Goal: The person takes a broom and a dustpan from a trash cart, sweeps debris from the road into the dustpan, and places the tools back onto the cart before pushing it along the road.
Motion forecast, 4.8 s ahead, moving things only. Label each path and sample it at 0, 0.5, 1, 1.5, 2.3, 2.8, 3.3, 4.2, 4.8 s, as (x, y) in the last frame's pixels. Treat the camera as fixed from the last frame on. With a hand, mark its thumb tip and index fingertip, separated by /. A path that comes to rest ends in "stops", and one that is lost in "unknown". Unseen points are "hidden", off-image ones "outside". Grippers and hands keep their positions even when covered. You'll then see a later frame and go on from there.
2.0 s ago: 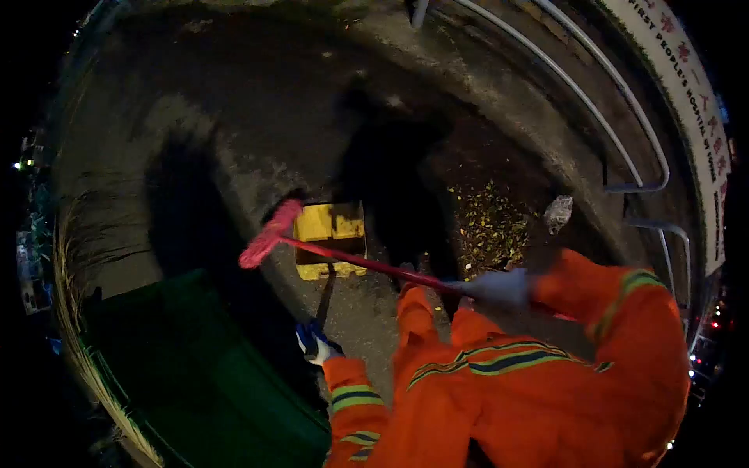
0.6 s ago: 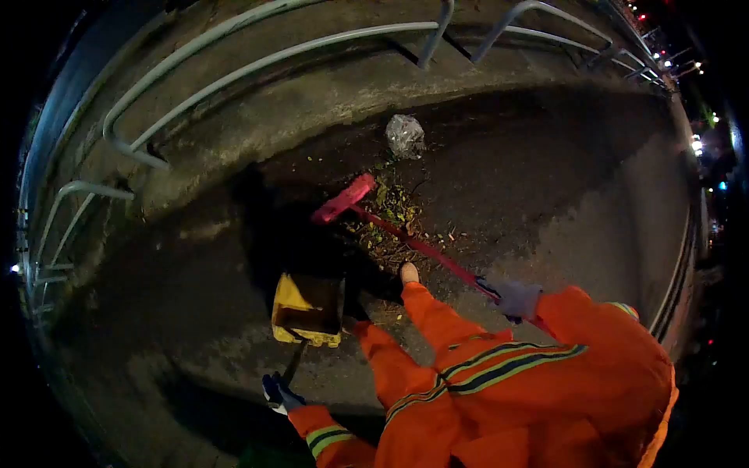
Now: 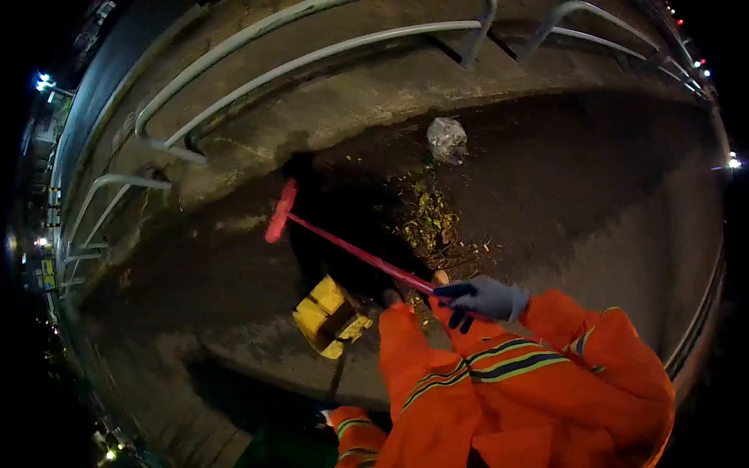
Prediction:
red broom: (363, 255) (276, 199) (303, 170) (405, 179) (444, 172) (536, 211) (491, 146) (592, 219) (535, 243)
yellow long-handled dustpan: (331, 317) (312, 283) (312, 283) (312, 283) (312, 283) (312, 283) hidden hidden hidden
left hand: (330, 384)/(317, 386) (293, 207)/(291, 196) (312, 186)/(313, 178) (420, 196)/(423, 183) (435, 181)/(436, 174) (513, 220)/(518, 211) (458, 148)/(460, 143) (562, 222)/(576, 215) (504, 234)/(507, 227)
right hand: (454, 307)/(439, 291) (281, 230)/(264, 193) (323, 158)/(314, 150) (486, 228)/(475, 196) (519, 199)/(514, 182) (663, 287)/(651, 270) (574, 156)/(559, 139) (640, 315)/(638, 300) (610, 316)/(615, 286)

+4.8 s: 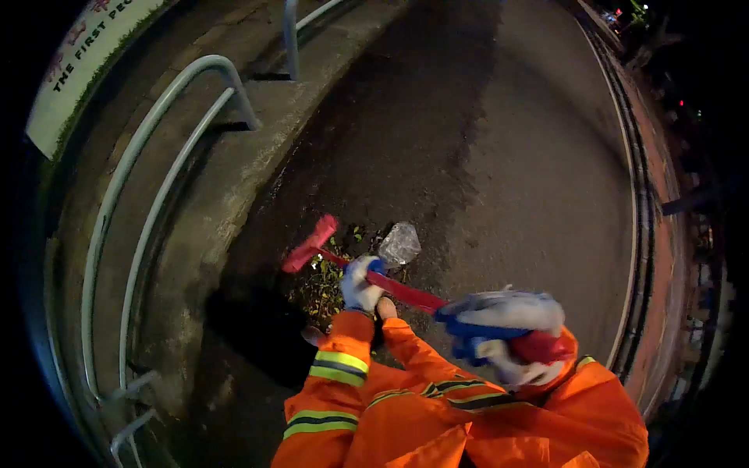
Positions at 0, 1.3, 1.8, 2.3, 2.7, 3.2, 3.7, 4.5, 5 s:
red broom: (389, 285) (400, 341) (410, 310) (337, 305) (384, 329) (451, 272) (380, 358) (368, 413) (321, 348)
yellow long-handled dustpan: hidden (349, 432) (357, 422) (358, 412) (350, 410) (287, 386) (290, 402) (288, 394) (272, 380)
pile of leaves and twigs: (325, 281) (325, 281) (325, 281) (325, 281) (325, 281) (325, 281) (310, 353) (294, 375) (279, 363)
left hand: (377, 269)/(374, 261) (369, 423)/(356, 424) (390, 460)/(384, 467) outside outside (250, 430)/(246, 426) (294, 425)/(290, 421) (295, 424)/(291, 422) (282, 407)/(279, 401)
right hand: (483, 358)/(464, 331) (439, 363)/(422, 353) (472, 326)/(469, 320) (390, 312)/(372, 303) (462, 343)/(447, 328) (467, 287)/(468, 284) (388, 379)/(392, 369) (382, 436)/(384, 422) (330, 361)/(329, 356)

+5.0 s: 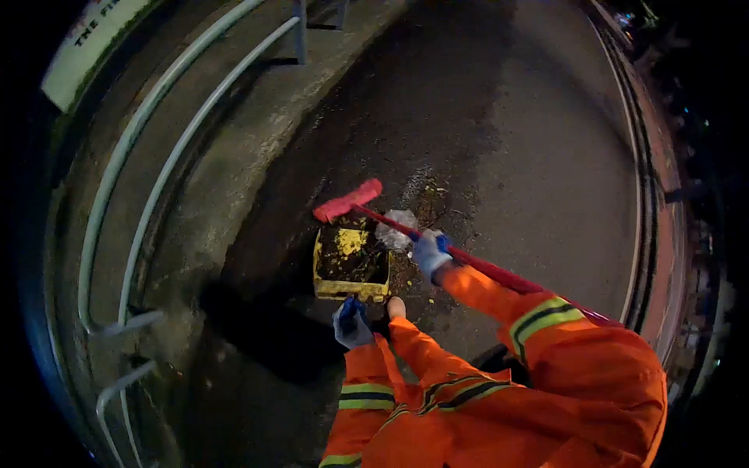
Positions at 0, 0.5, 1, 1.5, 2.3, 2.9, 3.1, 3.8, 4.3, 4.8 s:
red broom: (404, 229) (442, 228) (413, 203) (484, 171) (453, 295) (436, 168) (451, 227) (463, 262) (493, 344) (414, 338)
yellow long-handled dustpan: (351, 262) (354, 252) (363, 263) (394, 216) (386, 227) (420, 193) (413, 205) (414, 232) (397, 252) (383, 258)
crumpled clear plastic bag: (397, 229) (397, 229) (397, 229) (397, 229) (397, 229) (397, 229) (397, 229) (397, 229) (397, 229) (413, 250)
pile of leaves and twigs: (351, 255) (351, 253) (354, 277) (366, 244) (375, 231) (382, 230) (375, 235) (372, 244) (368, 250) (362, 252)
left hand: (352, 312)/(347, 305) (364, 335)/(357, 332) (356, 322)/(350, 318) (386, 265)/(386, 262) (378, 272)/(375, 262) (398, 239)/(395, 238) (385, 239)/(381, 235) (374, 262)/(375, 252) (357, 271)/(359, 265) (347, 281)/(352, 274)
right hand: (413, 244)/(411, 241) (472, 251)/(459, 238) (441, 220)/(437, 215) (490, 185)/(491, 183) (480, 316)/(472, 304) (436, 193)/(438, 188) (472, 286)/(468, 268) (466, 310)/(465, 302) (480, 402)/(489, 390) (402, 404)/(413, 390)

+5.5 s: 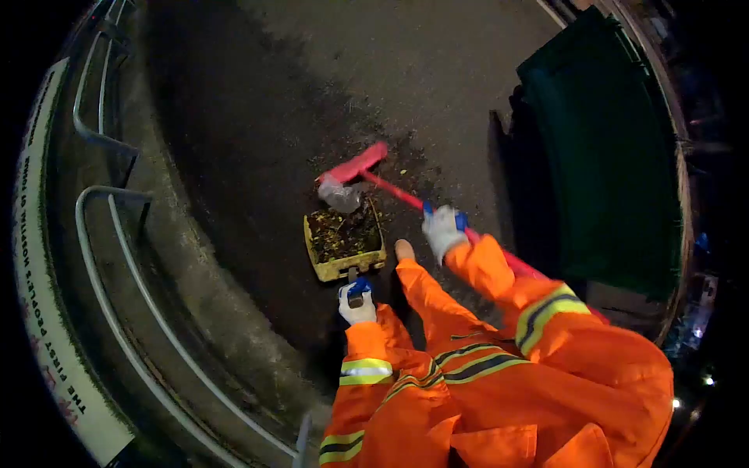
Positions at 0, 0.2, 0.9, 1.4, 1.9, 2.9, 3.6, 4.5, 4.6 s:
red broom: (412, 200) (424, 259) (311, 152) (453, 235) (430, 241) (435, 176) (446, 268) (437, 223) (434, 209)
yellow long-handled dustpan: (344, 241) (342, 250) (338, 238) (348, 249) (357, 258) (360, 237) (353, 252) (350, 243) (353, 241)
crumpled clear plastic bag: (341, 194) (349, 246) (348, 237) (356, 243) (367, 262) (369, 241) (358, 257) (356, 239) (361, 240)
pile of leaves and twigs: (343, 232) (328, 229) (324, 233) (330, 243) (348, 247) (349, 225) (337, 253) (332, 245) (338, 232)
left hand: (362, 291)/(356, 285) (363, 297)/(357, 293) (365, 312)/(359, 311) (361, 299)/(357, 299) (366, 310)/(359, 305) (365, 315)/(357, 313) (372, 311)/(368, 309) (376, 307)/(371, 305) (385, 314)/(379, 313)
right hand: (432, 230)/(431, 220) (463, 288)/(453, 272) (332, 172)/(330, 164) (497, 248)/(485, 232) (458, 268)/(452, 249) (468, 197)/(462, 177) (510, 303)/(497, 279) (520, 246)/(500, 225) (514, 242)/(497, 218)

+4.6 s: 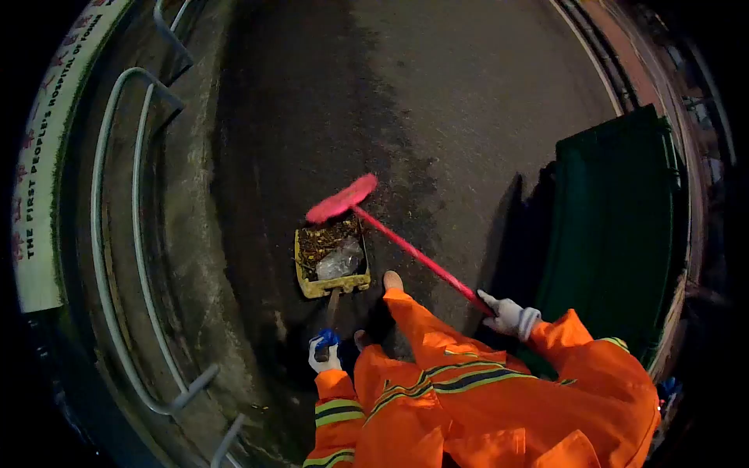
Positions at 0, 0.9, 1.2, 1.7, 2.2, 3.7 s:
red broom: (421, 257) (347, 247) (408, 347) (341, 252) (400, 350) (638, 413)
yellow long-handled dustpan: (331, 257) (332, 280) (328, 290) (333, 283) (328, 289) (705, 208)
crumpled clear plastic bag: (339, 260) (338, 303) (334, 315) (342, 296) (331, 306) hidden
pile of leaves and twigs: (321, 243) (320, 265) (311, 288) (319, 270) (310, 290) hidden
left hand: (334, 338)/(328, 335) (328, 358)/(323, 354) (326, 350)/(319, 346) (330, 363)/(321, 358) (305, 341)/(297, 338) (669, 264)/(668, 274)
right hand: (488, 320)/(480, 290) (381, 300)/(380, 276) (465, 400)/(458, 374) (388, 301)/(380, 276) (469, 409)/(459, 386) (591, 467)/(608, 456)

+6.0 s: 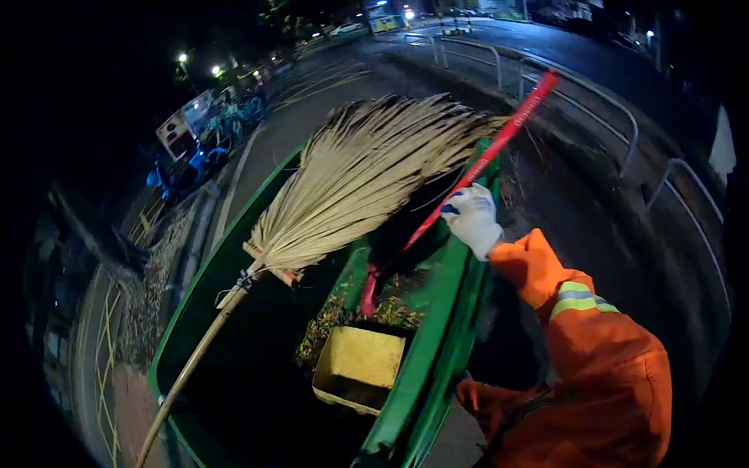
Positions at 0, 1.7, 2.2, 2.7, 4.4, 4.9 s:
red broom: hidden hidden (500, 307) (448, 351) hidden hidden
green trash cart: (328, 322) hidden (309, 413) (244, 413) hidden hidden

